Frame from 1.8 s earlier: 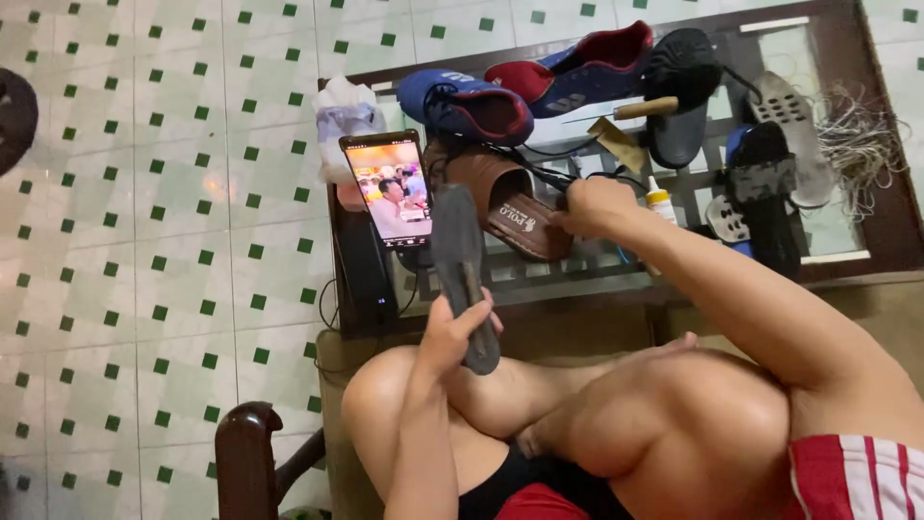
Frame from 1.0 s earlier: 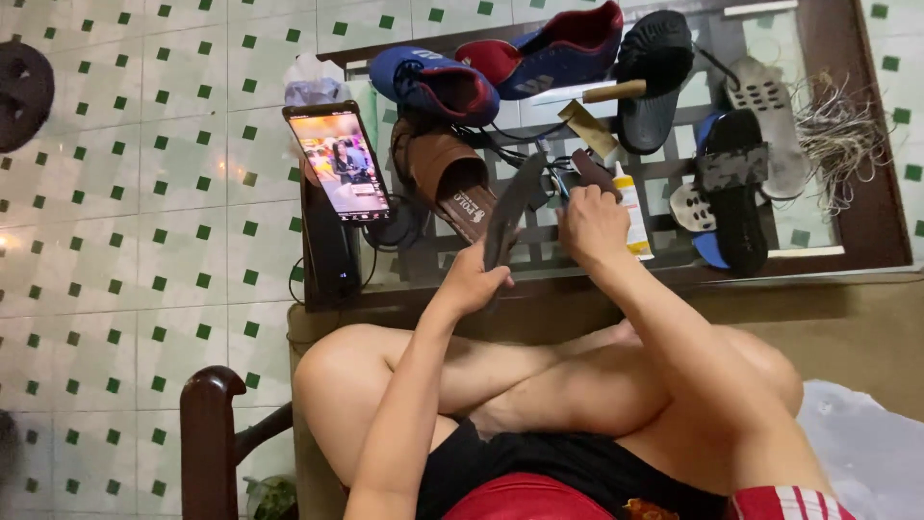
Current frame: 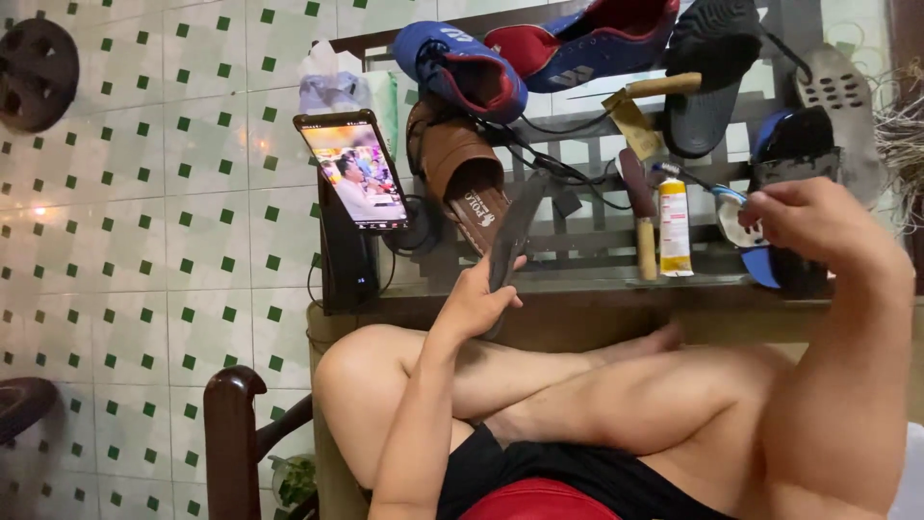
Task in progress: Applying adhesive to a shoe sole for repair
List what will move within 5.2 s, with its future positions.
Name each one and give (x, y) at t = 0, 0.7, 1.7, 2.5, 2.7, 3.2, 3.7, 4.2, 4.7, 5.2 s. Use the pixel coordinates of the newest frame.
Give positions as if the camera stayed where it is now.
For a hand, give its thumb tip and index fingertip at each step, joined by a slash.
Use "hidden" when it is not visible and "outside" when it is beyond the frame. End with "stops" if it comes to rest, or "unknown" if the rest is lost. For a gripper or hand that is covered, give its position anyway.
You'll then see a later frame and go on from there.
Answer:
dark gray sandal sole: (514, 238) (509, 218) (504, 215) (506, 215) (506, 215) (502, 214) (499, 211) (500, 208) (504, 204) (556, 217)
blue and white toothbrush: (713, 188) (600, 273) (622, 224) (645, 258) (635, 219) (615, 218) (599, 209) (562, 183) stops
left hand: (507, 293)/(513, 241) (511, 265)/(521, 240) (507, 260)/(517, 234) (510, 260)/(520, 236) (511, 258)/(521, 236) (509, 258)/(517, 233) (508, 251)/(516, 233) (509, 238)/(516, 230) (508, 240)/(518, 218) (541, 244)/(576, 192)
right hand: (752, 200)/(749, 225) (631, 281)/(637, 282) (639, 250)/(651, 244) (676, 264)/(674, 252) (658, 236)/(669, 230) (630, 241)/(638, 233) (615, 229)/(632, 222) (588, 174)/(585, 172) (558, 164)/(564, 156) (602, 191)/(595, 175)

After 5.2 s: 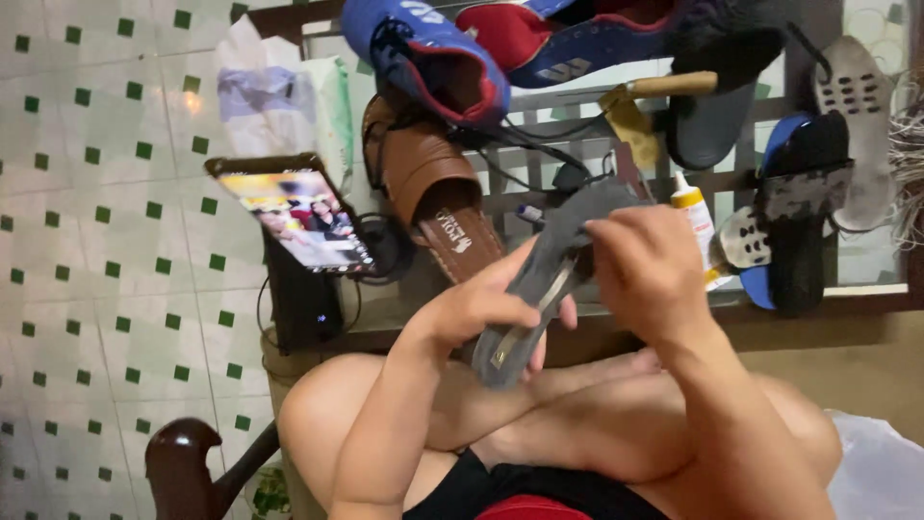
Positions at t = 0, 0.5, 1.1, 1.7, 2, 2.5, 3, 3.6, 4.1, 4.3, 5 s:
dark gray sandal sole: (549, 277) (552, 282) (514, 253) (534, 269) (539, 276) (548, 285) (553, 287) stops
maroon sandpaper strip: (630, 170) (630, 170) (622, 179) (634, 174) (607, 238) (545, 273) (577, 245) (585, 238) hidden hidden hidden
left hand: (533, 321)/(570, 237) (531, 319)/(564, 228) (507, 294)/(516, 204) (509, 302)/(546, 235) (520, 308)/(548, 222) (533, 313)/(567, 218) (538, 321)/(569, 221) (547, 330)/(580, 225) (548, 329)/(576, 225) (546, 336)/(573, 227) (547, 335)/(569, 229)
right hand: (604, 241)/(597, 224) (622, 228)/(611, 213) (618, 190)/(637, 176) (647, 175)/(627, 153) (620, 213)/(613, 205) (576, 256)/(574, 238) (589, 229)/(594, 217) (603, 223)/(593, 211) (595, 231)/(589, 218) (593, 227)/(594, 217) (586, 247)/(583, 232)

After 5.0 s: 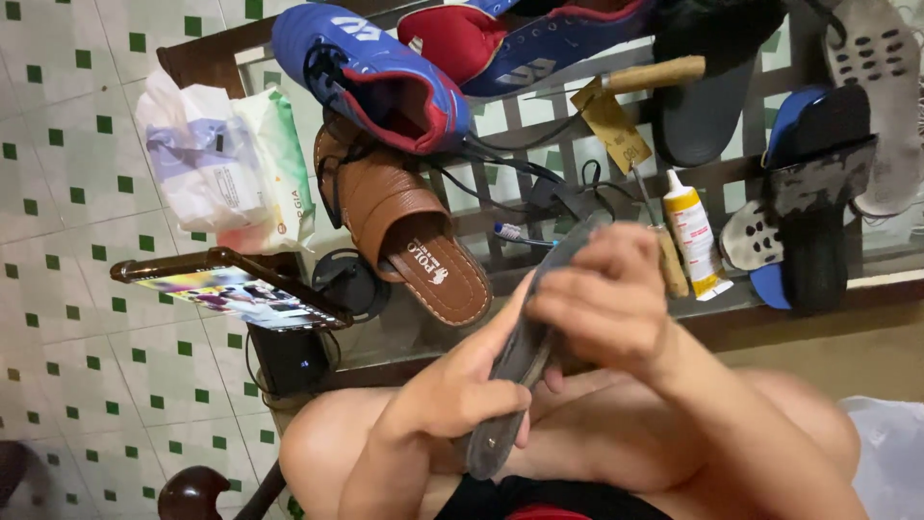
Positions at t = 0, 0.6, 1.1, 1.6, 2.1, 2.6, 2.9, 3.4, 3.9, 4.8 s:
left hand: (518, 405)/(538, 268) (519, 402)/(537, 267) (522, 409)/(540, 271) (519, 408)/(537, 268) (521, 405)/(544, 274) (523, 399)/(548, 271) (534, 399)/(568, 290) (502, 388)/(561, 280) (514, 400)/(564, 280) (518, 394)/(565, 278)
right hand: (555, 298)/(547, 284) (557, 277)/(549, 268) (556, 284)/(552, 273) (552, 286)/(551, 273) (562, 286)/(554, 273) (559, 286)/(552, 275) (564, 300)/(558, 289) (574, 301)/(564, 279) (582, 288)/(574, 269) (564, 330)/(554, 310)

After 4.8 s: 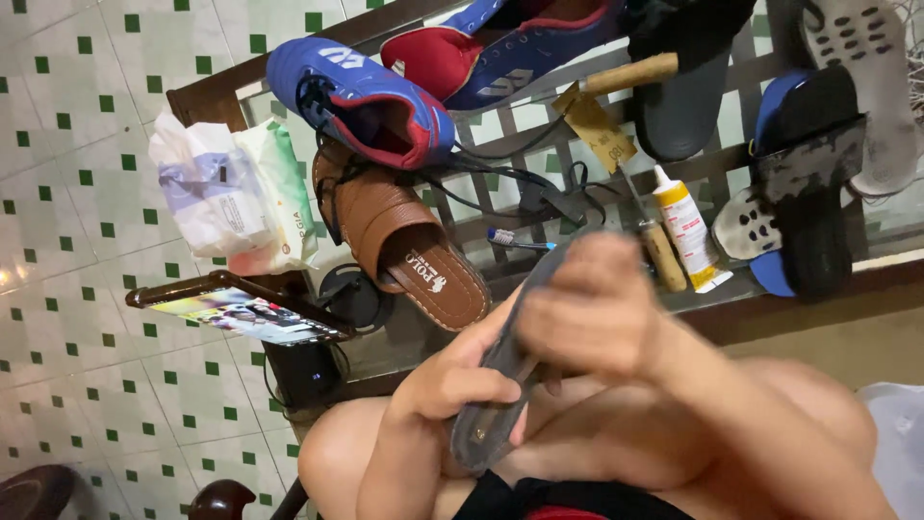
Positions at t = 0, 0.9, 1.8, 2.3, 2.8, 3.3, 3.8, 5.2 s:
dark gray sandal sole: (508, 354) (528, 329) (524, 336) (526, 330) (524, 329) (515, 332) (517, 333) (537, 338)
left hand: (504, 393)/(548, 276) (512, 384)/(543, 267) (516, 381)/(548, 276) (518, 383)/(550, 274) (514, 381)/(553, 272) (508, 380)/(544, 268) (507, 385)/(544, 270) (529, 383)/(561, 288)
right hand: (546, 328)/(533, 309) (521, 355)/(511, 335) (529, 330)/(515, 300) (540, 314)/(529, 283) (548, 316)/(532, 291) (538, 335)/(518, 317) (550, 293)/(538, 279) (566, 272)/(557, 257)

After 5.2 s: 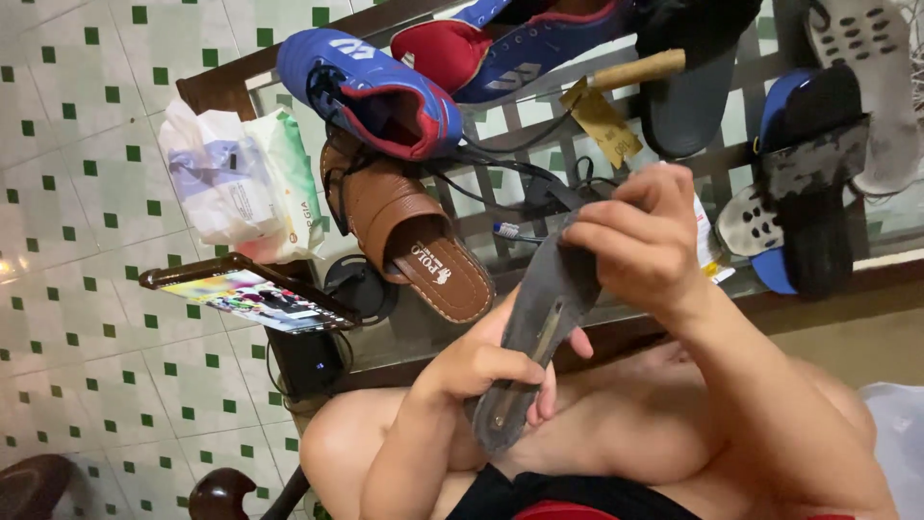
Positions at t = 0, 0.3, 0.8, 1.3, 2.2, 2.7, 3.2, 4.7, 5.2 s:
dark gray sandal sole: (540, 329) (536, 325) (533, 332) (538, 326) (511, 347) (510, 353) (523, 364) (503, 366) (504, 359)
maroon sandpaper strip: hidden hidden hidden (647, 182) (563, 235) (572, 234) (583, 233) (514, 270) (515, 288)
left hand: (532, 372)/(564, 281) (531, 368)/(560, 276) (536, 374)/(561, 283) (520, 377)/(558, 292) (509, 354)/(569, 282) (514, 357)/(561, 294) (533, 374)/(565, 280) (515, 363)/(523, 257) (518, 348)/(522, 258)
right hand: (570, 263)/(562, 248) (557, 277)/(555, 251) (557, 290)/(547, 268) (656, 169)/(650, 167) (581, 239)/(569, 228) (553, 280)/(542, 260) (558, 292)/(550, 268) (535, 293)/(520, 274) (528, 294)/(518, 288)

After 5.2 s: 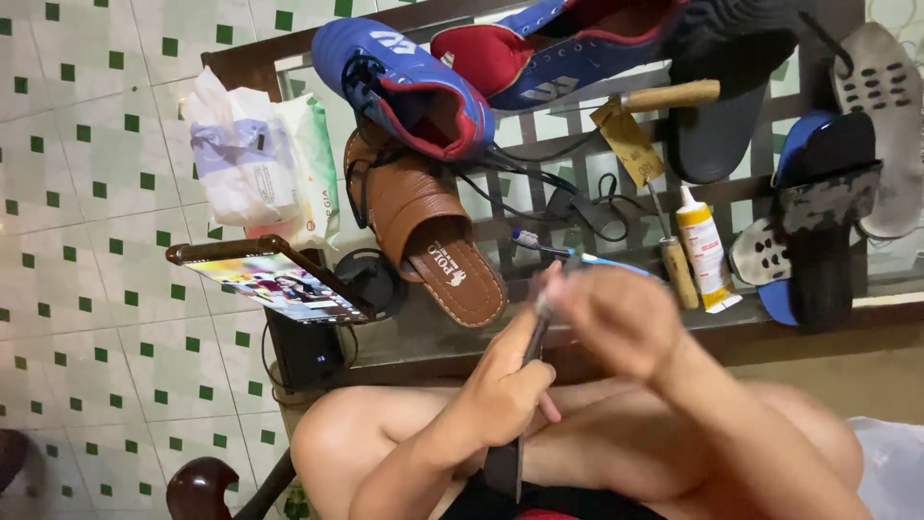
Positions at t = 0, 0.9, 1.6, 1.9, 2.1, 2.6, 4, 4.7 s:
dark gray sandal sole: (528, 368) (528, 368) (526, 367) (526, 368) (525, 367) (522, 370) (520, 354) (508, 356)
maroon sandpaper strip: (547, 299) (552, 284) (564, 269) (561, 263) (555, 286) (528, 324) hidden hidden
left hand: (542, 359)/(555, 270) (540, 382)/(556, 278) (531, 384)/(548, 272) (531, 386)/(550, 278) (531, 385)/(553, 279) (532, 373)/(558, 280) (536, 361)/(548, 252) (521, 362)/(536, 247)
right hand: (559, 306)/(553, 299) (571, 294)/(560, 273) (547, 315)/(562, 274) (552, 306)/(566, 268) (553, 309)/(556, 284) (544, 314)/(537, 300) (544, 303)/(529, 294) (547, 288)/(528, 279)

